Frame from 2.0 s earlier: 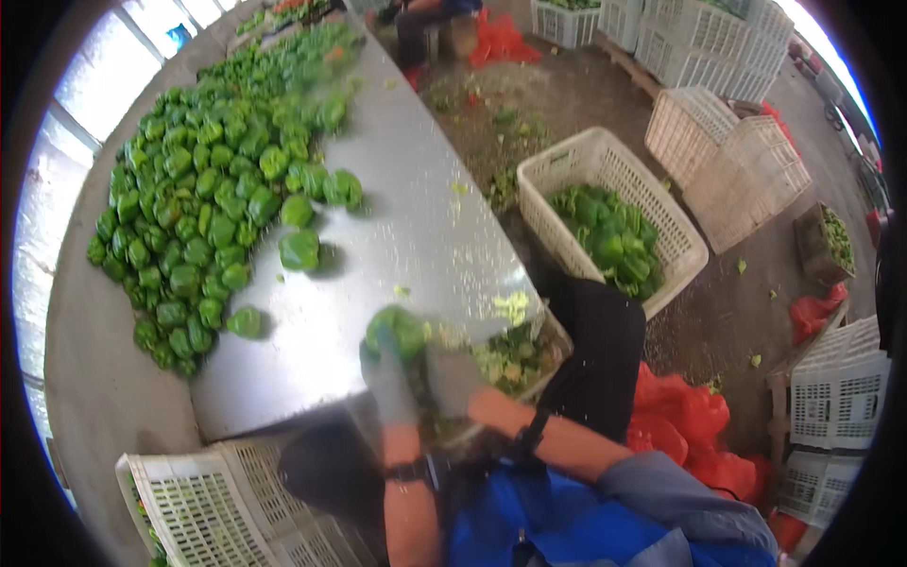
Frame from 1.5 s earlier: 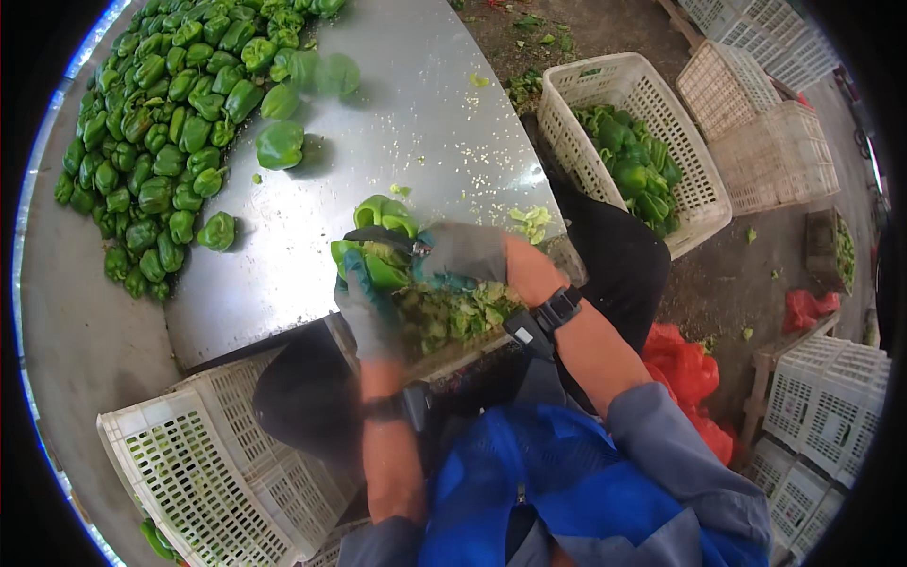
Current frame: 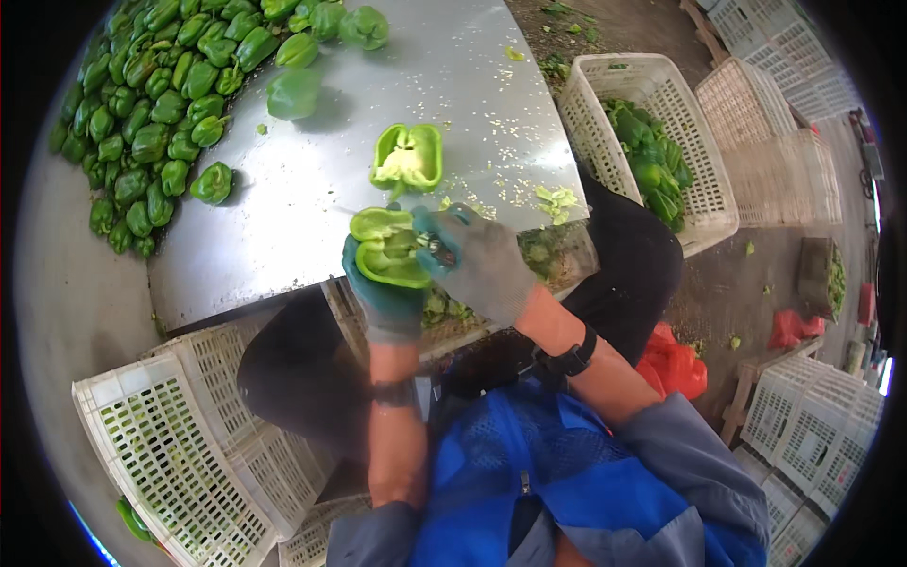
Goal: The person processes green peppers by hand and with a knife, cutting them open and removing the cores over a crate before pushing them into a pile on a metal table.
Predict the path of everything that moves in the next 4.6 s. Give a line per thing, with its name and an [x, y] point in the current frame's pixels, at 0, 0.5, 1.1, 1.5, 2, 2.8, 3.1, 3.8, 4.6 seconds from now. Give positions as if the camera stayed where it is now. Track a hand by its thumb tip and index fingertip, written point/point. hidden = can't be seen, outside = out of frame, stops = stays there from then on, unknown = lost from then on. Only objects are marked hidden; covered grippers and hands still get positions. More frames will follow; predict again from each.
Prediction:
curved knife: [434, 248] [480, 137] [469, 155] [589, 190] [518, 193] [452, 219] [492, 224] [536, 217] [476, 241]
green bell pepper, cut open: [388, 248] [414, 298] [326, 238] [600, 39] hidden hidden hidden hidden hidden
green pepper half: [407, 156] [407, 156] [454, 190] [580, 215] [545, 268] [481, 277] [492, 289] [452, 287] [480, 297]
left hand: [364, 236]/[389, 211] [390, 271]/[412, 241] [317, 212]/[314, 198] [535, 14]/[502, 4] [453, 225]/[498, 225] [492, 274]/[459, 240] [475, 276]/[471, 246] [397, 277]/[462, 245] [436, 283]/[454, 248]
right hand: [428, 260]/[426, 233] [460, 195]/[476, 188] [458, 198]/[474, 194] [562, 237]/[558, 227] [547, 236]/[549, 213] [476, 271]/[480, 235] [485, 287]/[486, 248] [519, 264]/[522, 247] [479, 302]/[479, 272]

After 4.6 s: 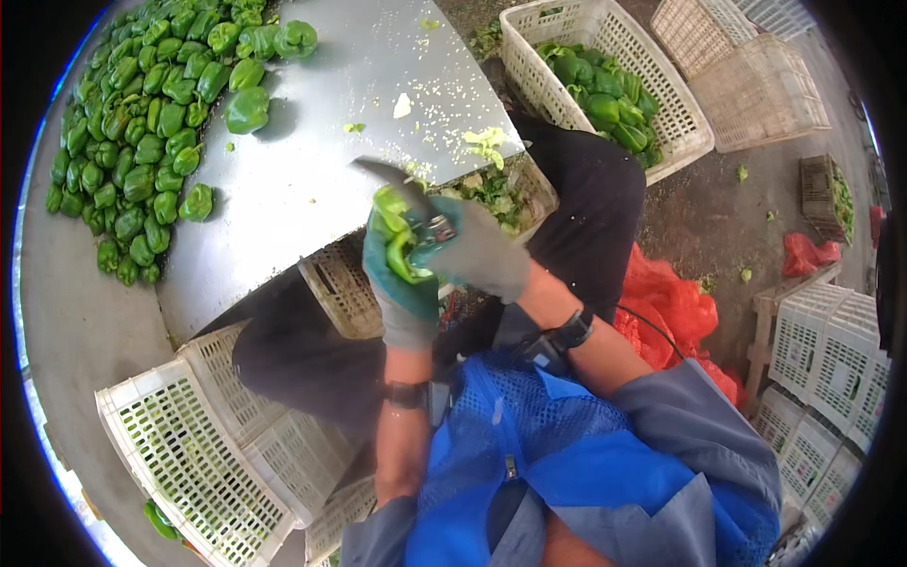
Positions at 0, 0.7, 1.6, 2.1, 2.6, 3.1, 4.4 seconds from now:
curved knife: [407, 193] [422, 143] [522, 10] [582, 24] [359, 170] [338, 177] [348, 163]
green pepper half: [401, 235] [374, 213] [471, 81] hidden hidden hidden hidden
green bell pepper: [197, 203] [197, 203] [197, 203] [237, 194] [321, 200] [316, 198] [293, 237]
left hand: [376, 237]/[396, 206] [406, 234]/[330, 194] [183, 207]/[193, 217] [239, 200]/[227, 188] [326, 219]/[296, 200] [323, 216]/[297, 201] [258, 262]/[280, 217]
right hand: [420, 249]/[418, 221] [404, 194]/[415, 205] [495, 51]/[498, 47] [571, 66]/[569, 62] [382, 204]/[394, 187] [375, 194]/[379, 180] [358, 195]/[363, 199]

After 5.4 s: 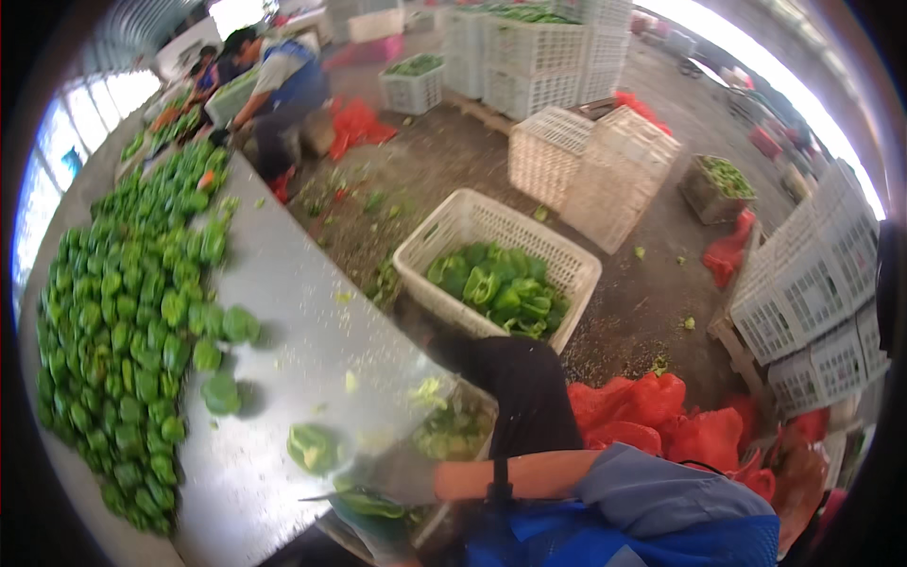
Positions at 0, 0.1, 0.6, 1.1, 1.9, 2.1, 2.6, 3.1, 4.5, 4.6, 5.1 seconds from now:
curved knife: [337, 496] [342, 489] [333, 457] [327, 427] [407, 400] [404, 432] [395, 454] hidden [369, 421] [356, 415] [318, 382]
green bell pepper: [371, 503] [380, 497] [268, 496] hidden hidden hidden hidden hidden hidden hidden hidden
green pepper half: [313, 448] [313, 448] [310, 441] [339, 449] [428, 405] [407, 437] [406, 464] [386, 470] [366, 476] [375, 468] [324, 432]
left hand: [334, 490]/[351, 464] [342, 479]/[361, 457] [291, 473]/[276, 468] [278, 469]/[265, 465] [411, 408]/[424, 403] [408, 432]/[422, 421] [398, 451]/[409, 430] [357, 479]/[374, 442] [384, 470]/[341, 455] [381, 471]/[335, 449] [261, 463]/[228, 455]
right hand: [380, 485]/[355, 464] [383, 477]/[357, 459] [318, 448]/[314, 423] [350, 470]/[347, 446] [437, 443]/[430, 402] [439, 463]/[423, 429] [433, 477]/[412, 452] [407, 490]/[398, 456] [385, 461]/[388, 460] [370, 455]/[372, 455] [335, 418]/[342, 413]

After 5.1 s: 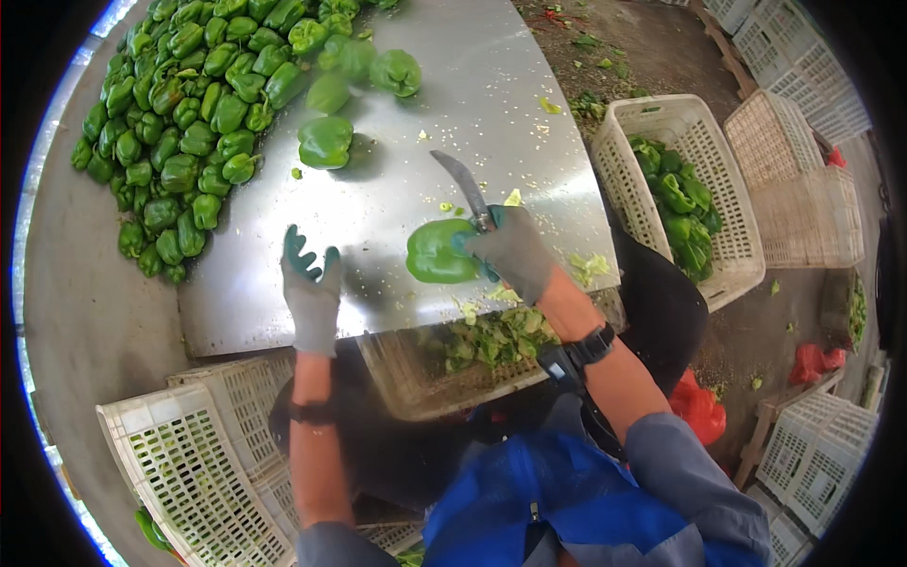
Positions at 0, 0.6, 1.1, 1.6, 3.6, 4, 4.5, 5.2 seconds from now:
curved knife: [466, 187] [733, 172] [572, 213] hidden hidden [471, 304] [461, 310] [450, 212]
green pepper half: [442, 251] [687, 202] hidden hidden hidden hidden hidden hidden
large green bell pepper: [326, 142] [365, 141] [477, 249] [463, 251] [424, 325] [460, 332] [477, 343] [407, 289]
left hand: [332, 249]/[294, 226] [379, 150]/[344, 124] [485, 261]/[422, 228] [468, 264]/[430, 232] [408, 319]/[435, 286] [488, 328]/[448, 298] [435, 319]/[474, 293] [407, 279]/[369, 268]
right hand: [464, 239]/[472, 237] [705, 200]/[706, 200] [577, 264]/[580, 247] [506, 284]/[500, 274] [475, 298]/[480, 281] [473, 316]/[469, 287] [473, 363]/[488, 343] [467, 251]/[476, 222]

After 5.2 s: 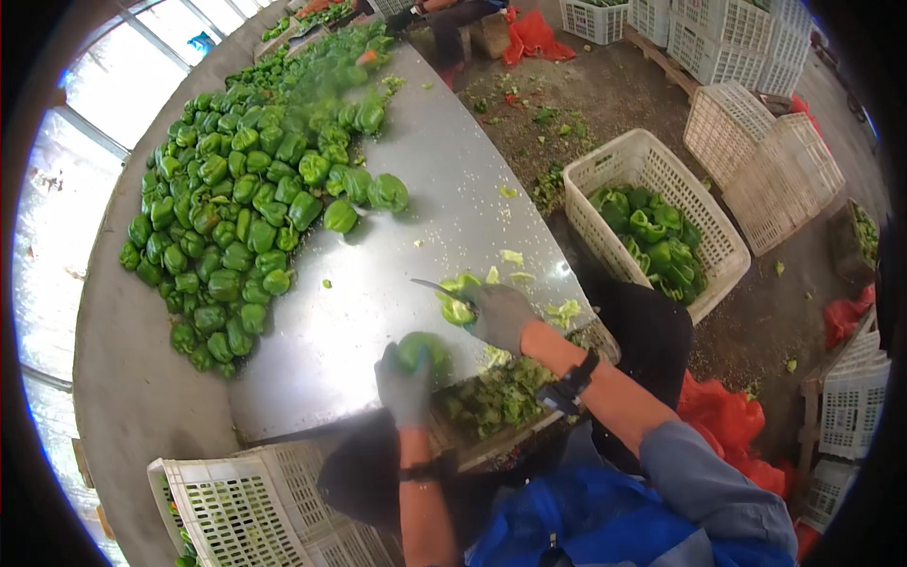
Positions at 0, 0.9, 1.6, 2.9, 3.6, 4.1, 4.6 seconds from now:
curved knife: [445, 292] [583, 308] [528, 332] [516, 366] [512, 365] [567, 334] [539, 323]
green pepper half: [459, 301] [572, 322] [515, 366] [512, 381] [518, 389] [416, 356] [418, 354]
left hand: [422, 351]/[393, 348] [533, 288]/[569, 293] [531, 373]/[499, 343] [492, 383]/[504, 356] [529, 387]/[519, 372] [435, 354]/[400, 334] [402, 340]/[409, 332]
right hand: [463, 320]/[467, 297] [586, 352]/[595, 309] [526, 371]/[542, 357] [523, 385]/[531, 360] [526, 414]/[524, 395] [566, 365]/[569, 355] [538, 359]/[546, 347]

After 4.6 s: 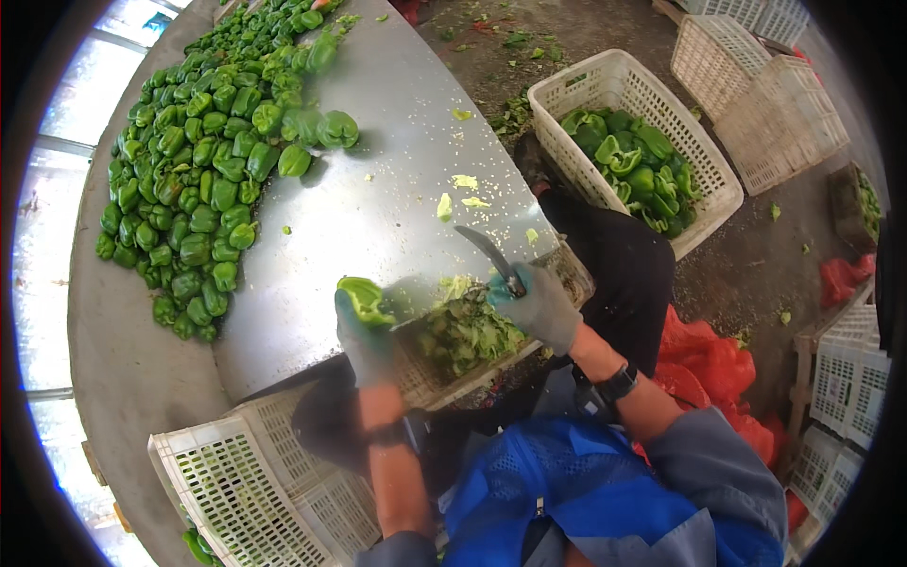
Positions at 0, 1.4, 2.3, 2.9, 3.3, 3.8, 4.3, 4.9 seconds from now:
curved knife: [493, 258] [389, 62] [361, 60] [346, 61] [321, 80] [306, 89] stops
dark green bell pepper: hidden [158, 316] [162, 316] [213, 314] [275, 327] [350, 339] [402, 311] [402, 311]
bright green bell pepper: [225, 275] [225, 275] [225, 275] [225, 275] [244, 268] [251, 269] stops
long green bell pepper: [214, 298] [214, 298] [214, 298] [214, 298] [227, 285] [235, 286] stops
small green bell pepper: hidden [190, 311] [190, 311] [196, 318] [199, 322] [232, 334] [238, 341] [251, 346]
left hand: [344, 290]/[358, 279] [200, 347]/[198, 348] [162, 329]/[161, 327] [179, 326]/[182, 323] [180, 322]/[183, 314] [181, 311]/[189, 306] [174, 309]/[178, 307] [183, 323]/[186, 316]
right hand: [493, 298]/[504, 285] [399, 85]/[398, 77] [371, 78]/[371, 76] [345, 79]/[346, 78] [324, 98]/[324, 98] [313, 104]/[313, 104] stops

